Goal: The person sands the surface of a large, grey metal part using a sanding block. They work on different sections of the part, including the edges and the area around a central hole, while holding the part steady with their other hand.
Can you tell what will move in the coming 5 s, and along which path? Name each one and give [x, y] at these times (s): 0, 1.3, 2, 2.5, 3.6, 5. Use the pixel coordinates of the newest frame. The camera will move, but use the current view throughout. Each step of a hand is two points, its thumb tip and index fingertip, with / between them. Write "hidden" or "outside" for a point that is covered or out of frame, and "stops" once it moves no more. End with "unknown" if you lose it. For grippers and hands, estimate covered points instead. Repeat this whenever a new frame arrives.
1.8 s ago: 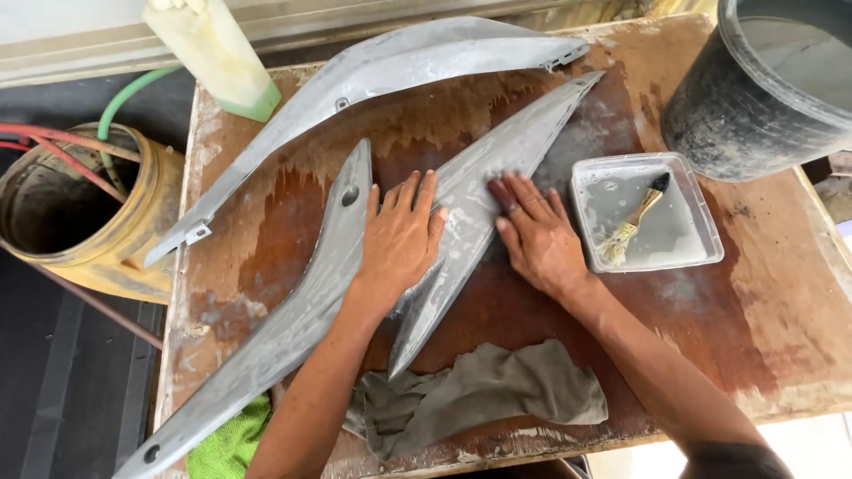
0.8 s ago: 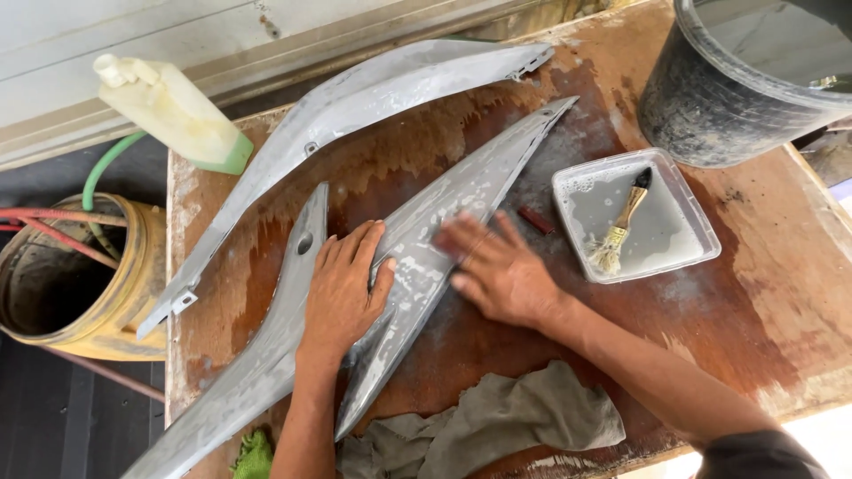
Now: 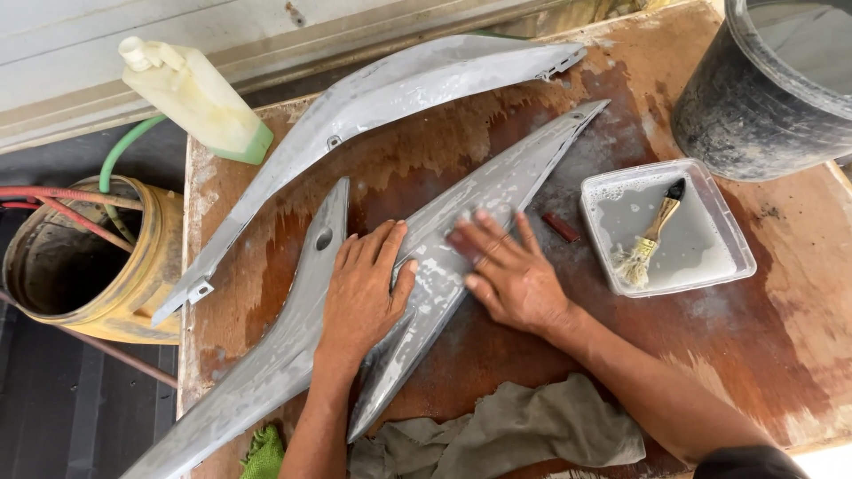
large grey forked panel with round hole: [359, 295] [344, 293] [349, 298] [346, 293] [343, 284] [339, 299]
dark red sanding block: [465, 243] [506, 213] [471, 239] [497, 206] [487, 206] [461, 213]
left hand: [412, 261]/[401, 224] [449, 290]/[428, 231] [448, 289]/[421, 238] [445, 282]/[419, 229] [295, 239]/[287, 251] [352, 247]/[258, 226]
right hand: [463, 279]/[450, 237] [495, 246]/[497, 201] [466, 281]/[456, 233] [487, 242]/[487, 197] [479, 246]/[479, 198] [444, 252]/[451, 198]

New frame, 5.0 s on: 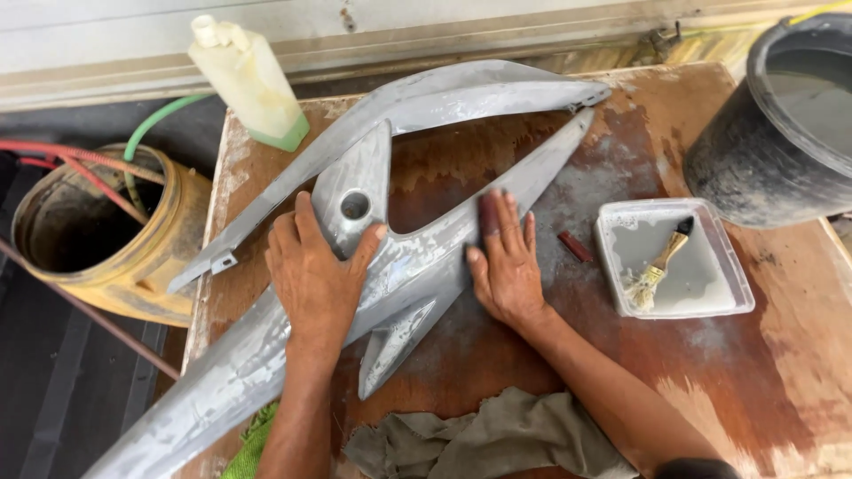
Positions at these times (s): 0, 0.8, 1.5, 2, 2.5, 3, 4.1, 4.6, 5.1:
dark red sanding block: [490, 214] [517, 202] [511, 206] [510, 207] [465, 240] [482, 227] [469, 238] [440, 258] [428, 263]
left hand: [390, 229]/[305, 197] [405, 236]/[316, 197] [406, 241]/[316, 198] [410, 241]/[317, 196] [407, 238]/[318, 194] [406, 237]/[317, 195] [403, 235]/[317, 196] [404, 234]/[317, 193] [406, 230]/[323, 189]
right hand: [469, 249]/[483, 200] [490, 235]/[514, 189] [486, 236]/[508, 188] [481, 242]/[504, 192] [444, 284]/[457, 222] [459, 265]/[477, 210] [445, 280]/[460, 222] [427, 305]/[429, 243] [411, 311]/[418, 246]

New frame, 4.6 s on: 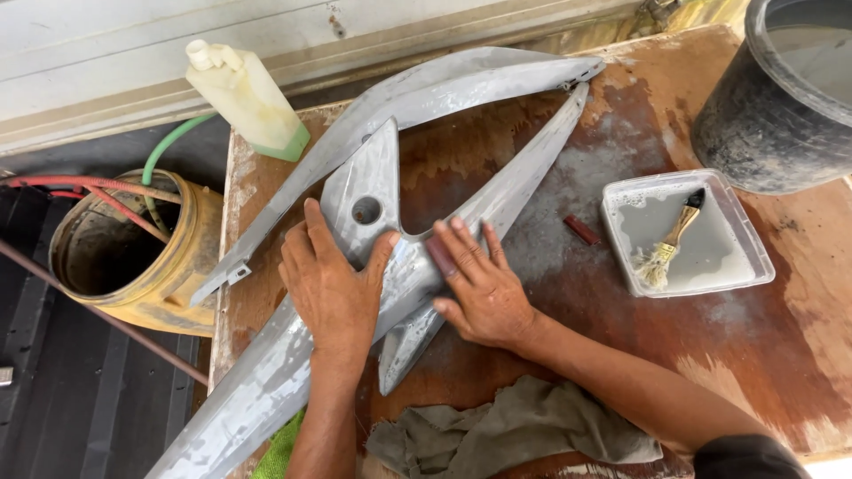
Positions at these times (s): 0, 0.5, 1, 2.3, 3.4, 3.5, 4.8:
dark red sanding block: [441, 255] [429, 262] [430, 270] [418, 275] [496, 203] [495, 203] [450, 220]
left hand: [401, 235]/[312, 204] [402, 232]/[317, 200] [384, 230]/[322, 201] [380, 231]/[321, 201] [374, 238]/[314, 207] stops
right hand: [432, 304]/[429, 242] [417, 311]/[417, 246] [421, 309]/[416, 254] [413, 317]/[405, 258] [477, 238]/[489, 188] [475, 245]/[483, 193] [452, 260]/[440, 214]

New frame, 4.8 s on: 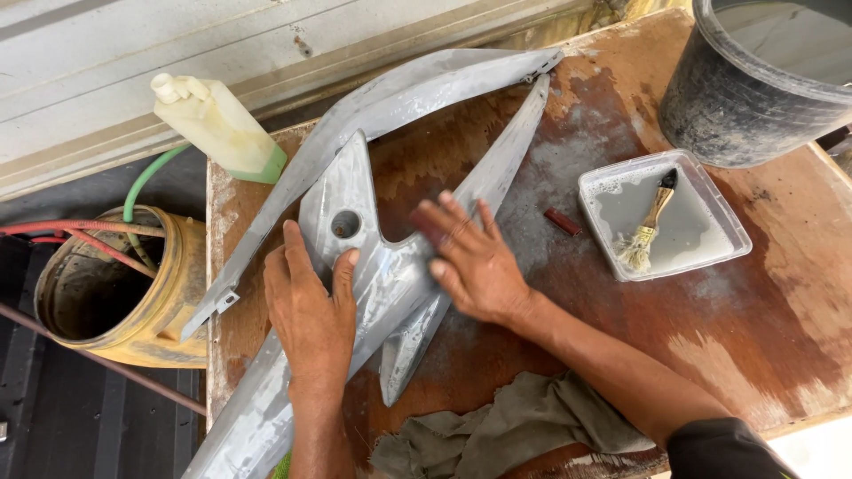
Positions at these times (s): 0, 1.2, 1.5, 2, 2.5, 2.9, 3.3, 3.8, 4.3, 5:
large grey forked panel with round hole: [365, 293] [362, 289] [360, 288] [356, 285] [355, 282] [361, 282] [359, 292] [350, 312] [340, 329] [341, 328]
dark red sanding block: [427, 224] [469, 202] [468, 198] [477, 194] [468, 201] [466, 200] [465, 207] [479, 192] [456, 215] [473, 196]
left hand: [357, 252]/[291, 227] [348, 251]/[288, 229] [342, 251]/[286, 232] [332, 249]/[285, 236] [324, 248]/[296, 242] [385, 239]/[360, 219] [409, 227]/[389, 217] [423, 257]/[398, 236] [411, 276]/[392, 255] [413, 276]/[399, 249]
right hand: [433, 263]/[417, 218] [457, 237]/[459, 189] [457, 233]/[460, 187] [469, 230]/[471, 184] [461, 235]/[463, 191] [460, 236]/[460, 192] [458, 242]/[459, 199] [470, 225]/[474, 184] [449, 253]/[441, 208] [465, 231]/[464, 185]

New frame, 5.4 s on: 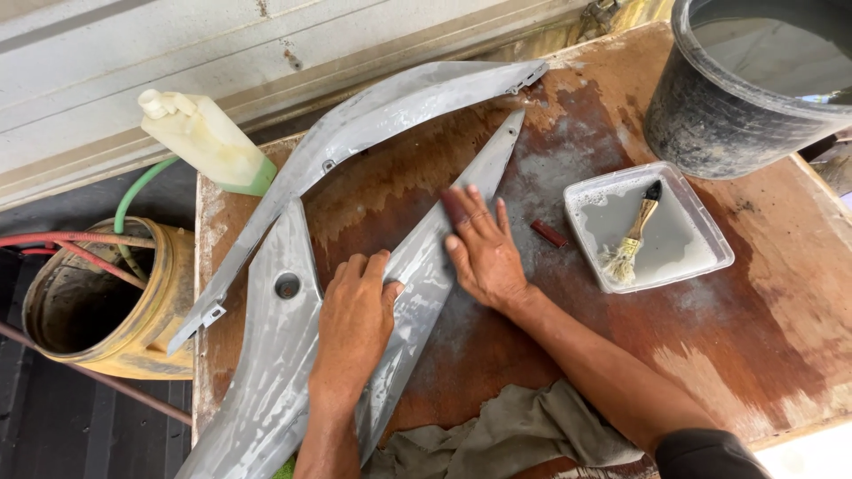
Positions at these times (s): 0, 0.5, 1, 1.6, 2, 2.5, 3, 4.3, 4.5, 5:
large grey forked panel with round hole: [324, 337] [312, 345] [311, 349] [307, 348] [308, 345] [311, 343] [312, 338] [305, 348] stops
dark red sanding block: [454, 206] [448, 212] [438, 220] [476, 196] [468, 196] [433, 235] [430, 236] [471, 188] [492, 165] [504, 159]
left hand: [397, 287]/[387, 259] [388, 301]/[381, 273] [391, 304]/[381, 283] [382, 301]/[373, 277] [379, 296]/[368, 271] [389, 296]/[368, 274] [394, 307]/[368, 273] [398, 296]/[373, 270] stops
right hand: [450, 239]/[446, 196] [442, 249]/[439, 202] [438, 254]/[431, 213] [462, 225]/[473, 184] [458, 227]/[466, 186] [428, 273]/[421, 230] [425, 274]/[419, 229] [461, 217]/[464, 177] [481, 189]/[489, 155] [484, 181]/[503, 148]

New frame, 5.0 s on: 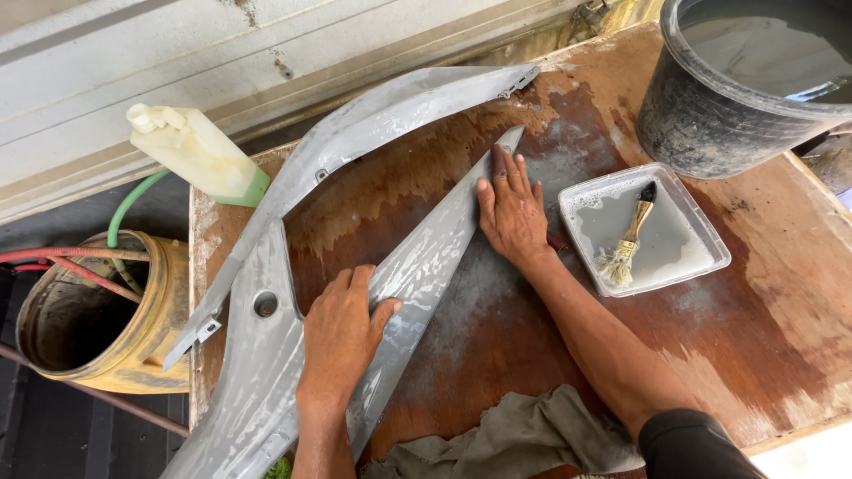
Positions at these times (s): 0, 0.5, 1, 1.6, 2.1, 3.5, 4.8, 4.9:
large grey forked panel with round hole: [302, 357] [301, 358] [303, 360] [303, 358] [302, 359] [304, 357] [321, 344] [322, 345]
dark red sanding block: [499, 161] [490, 160] [506, 156] [513, 158] [484, 166] [481, 177] [486, 181] [481, 190]
left hand: [395, 304]/[372, 279] [396, 306]/[373, 281] [396, 306]/[372, 280] [394, 307]/[372, 280] [394, 307]/[371, 280] [396, 305]/[371, 278] [380, 288]/[357, 265] [380, 290]/[356, 266]
right hand: [480, 183]/[498, 150] [477, 186]/[490, 152] [487, 176]/[508, 144] [492, 180]/[509, 168] [475, 189]/[483, 160] [469, 202]/[480, 179] [478, 204]/[480, 177] [472, 217]/[474, 191]

